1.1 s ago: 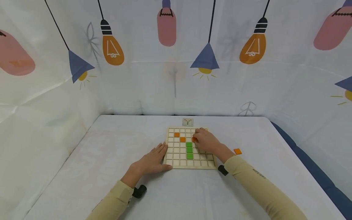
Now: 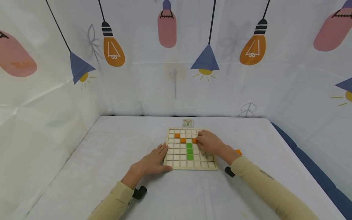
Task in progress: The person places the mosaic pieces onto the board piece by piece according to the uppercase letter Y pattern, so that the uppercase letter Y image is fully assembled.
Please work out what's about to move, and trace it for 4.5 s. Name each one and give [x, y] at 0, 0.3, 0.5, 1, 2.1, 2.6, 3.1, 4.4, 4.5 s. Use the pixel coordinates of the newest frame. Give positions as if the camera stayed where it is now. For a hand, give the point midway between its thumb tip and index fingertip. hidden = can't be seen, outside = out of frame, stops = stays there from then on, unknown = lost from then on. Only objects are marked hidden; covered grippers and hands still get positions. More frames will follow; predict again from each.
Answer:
right hand: [198, 144] [201, 143] [204, 143] [213, 145] [228, 152] [233, 154] [238, 155] stops

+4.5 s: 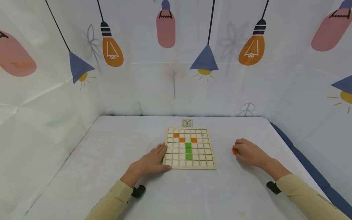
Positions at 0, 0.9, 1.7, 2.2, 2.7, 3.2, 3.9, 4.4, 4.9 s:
orange square mosaic tile: [235, 151] [224, 149] [219, 145] [216, 144] [213, 139] [209, 136] [204, 136] [201, 135] [200, 135]
right hand: [238, 154] [227, 152] [221, 148] [218, 145] [215, 141] [211, 138] [205, 137] [202, 137] [200, 136]

